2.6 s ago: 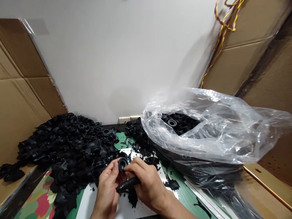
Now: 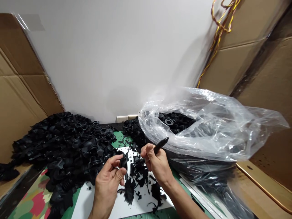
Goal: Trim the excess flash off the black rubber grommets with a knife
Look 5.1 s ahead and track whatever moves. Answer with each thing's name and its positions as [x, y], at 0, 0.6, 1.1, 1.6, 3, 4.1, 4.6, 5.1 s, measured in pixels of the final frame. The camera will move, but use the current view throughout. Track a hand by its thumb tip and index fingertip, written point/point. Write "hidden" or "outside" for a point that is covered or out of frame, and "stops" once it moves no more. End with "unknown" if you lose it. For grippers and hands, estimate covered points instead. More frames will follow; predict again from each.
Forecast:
black ribbed rubber grommet: [123, 162] [124, 167] [123, 168] [122, 170] [126, 174] [126, 178] [123, 167] [122, 166]
black-handled craft knife: [156, 148] [141, 160] [141, 160] [146, 157] [154, 157] [152, 165] [144, 155] [142, 161]
left hand: [126, 165]/[121, 157] [126, 170]/[122, 162] [124, 168]/[122, 164] [123, 170]/[122, 167] [127, 175]/[127, 171] [127, 177]/[127, 174] [125, 170]/[121, 163] [128, 171]/[121, 157]
right hand: [147, 144]/[142, 157] [127, 167]/[133, 173] [127, 165]/[134, 170] [139, 158]/[128, 160] [140, 154]/[138, 156] [137, 159]/[133, 162] [134, 159]/[132, 163] [125, 166]/[130, 170]

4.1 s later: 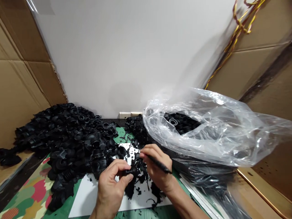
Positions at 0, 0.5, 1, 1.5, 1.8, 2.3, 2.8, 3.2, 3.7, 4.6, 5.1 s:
black ribbed rubber grommet: [128, 173] [126, 162] [125, 160] [124, 161] [124, 161] [123, 162] [122, 163] [123, 167] [121, 169] [126, 169] [121, 169]
black-handled craft knife: [156, 162] [148, 152] [145, 158] [145, 157] [145, 157] [145, 157] [149, 157] [158, 157] [146, 162] [164, 149] [152, 158]
left hand: [129, 171]/[129, 169] [128, 165]/[123, 157] [130, 166]/[123, 151] [126, 163]/[123, 154] [125, 163]/[122, 156] [125, 164]/[122, 157] [125, 166]/[122, 158] [125, 168]/[124, 164] [126, 168]/[126, 165] [129, 171]/[129, 168] [128, 169]/[127, 167]
right hand: [141, 155]/[136, 158] [138, 154]/[135, 158] [128, 161]/[132, 165] [131, 159]/[134, 165] [130, 159]/[134, 166] [129, 159]/[133, 165] [137, 152]/[133, 163] [147, 154]/[138, 166] [132, 168]/[129, 166] [146, 148]/[143, 150] [136, 165]/[133, 165]

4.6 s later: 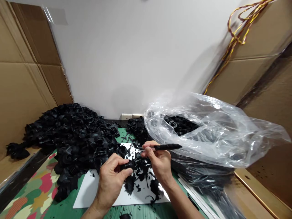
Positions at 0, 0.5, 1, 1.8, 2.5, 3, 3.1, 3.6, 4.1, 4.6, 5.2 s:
black-handled craft knife: [162, 147] [152, 155] [150, 159] [156, 155] [154, 154] [150, 160] [150, 164] [161, 155] [158, 151] [152, 157] [147, 180]
left hand: [130, 167]/[130, 164] [129, 166]/[129, 163] [132, 166]/[130, 164] [131, 168]/[130, 168] [131, 166]/[130, 163] [135, 167]/[131, 165] [135, 167]/[130, 167] [131, 167]/[130, 166] [130, 166]/[129, 162] [133, 166]/[131, 165] [134, 169]/[130, 170]
right hand: [146, 145]/[144, 148] [137, 159]/[134, 160] [133, 164]/[130, 164] [143, 150]/[140, 151] [138, 159]/[135, 160] [135, 166]/[131, 165] [133, 168]/[129, 169] [147, 149]/[144, 151] [142, 154]/[139, 155] [136, 164]/[133, 163] [134, 168]/[128, 172]

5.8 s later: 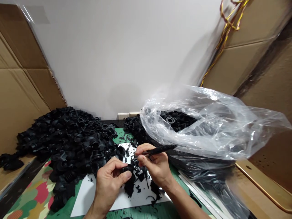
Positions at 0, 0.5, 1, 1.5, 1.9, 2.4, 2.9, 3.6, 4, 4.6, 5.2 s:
black-handled craft knife: [156, 151] [148, 157] [146, 160] [157, 147] [153, 150] [148, 156] [158, 150] [153, 151] [149, 155] [147, 157] [147, 169]
left hand: [129, 171]/[128, 170] [130, 171]/[129, 171] [133, 170]/[129, 173] [131, 172]/[130, 171] [130, 171]/[130, 169] [131, 171]/[131, 170] [131, 172]/[130, 171] [129, 170]/[129, 169] [129, 170]/[129, 170] [131, 170]/[129, 171] [132, 173]/[130, 176]
right hand: [139, 155]/[137, 155] [132, 166]/[130, 165] [130, 168]/[129, 172] [142, 148]/[140, 151] [137, 158]/[135, 157] [133, 167]/[131, 167] [142, 151]/[140, 153] [137, 160]/[135, 161] [134, 164]/[132, 166] [130, 166]/[130, 167] [136, 161]/[131, 166]

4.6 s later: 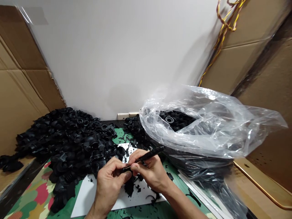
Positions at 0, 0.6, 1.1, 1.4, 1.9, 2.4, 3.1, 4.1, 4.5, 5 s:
black ribbed rubber grommet: [126, 171] [130, 173] [126, 170] [125, 170] [120, 174] [122, 172] [126, 170] [128, 167] [127, 167] [125, 167]
black-handled craft knife: [147, 156] [147, 169] [149, 145] [135, 151] [119, 191] [127, 184] [147, 155] [144, 159] [144, 159] [151, 144]
right hand: [130, 165]/[130, 167] [136, 161]/[131, 166] [137, 150]/[136, 153] [131, 159]/[130, 164] [131, 170]/[129, 173] [129, 171]/[129, 172] [138, 158]/[143, 165] [136, 162]/[135, 159] [133, 163]/[135, 164] [144, 147]/[140, 156]

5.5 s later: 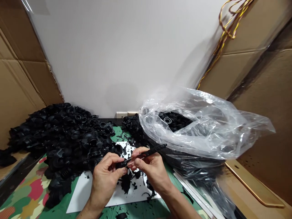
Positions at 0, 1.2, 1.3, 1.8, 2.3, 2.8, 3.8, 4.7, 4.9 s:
black ribbed rubber grommet: [123, 165] [127, 168] [127, 168] [126, 165] [124, 166] [130, 173] [125, 163] stops
black-handled craft knife: [148, 153] [156, 157] [162, 150] [155, 152] [150, 157] [147, 174] [143, 148] [136, 152] [136, 152]
left hand: [126, 167]/[124, 162] [129, 170]/[129, 168] [129, 169]/[128, 166] [128, 168]/[127, 164] [131, 168]/[127, 165] [133, 173]/[131, 172] [127, 167]/[123, 159] [124, 164]/[121, 159] [124, 164]/[121, 158]
right hand: [135, 160]/[134, 157] [142, 151]/[138, 155] [144, 147]/[142, 151] [138, 157]/[138, 158] [133, 161]/[132, 163] [138, 161]/[132, 167] [133, 155]/[132, 159] [130, 158]/[132, 164] [129, 159]/[132, 165]

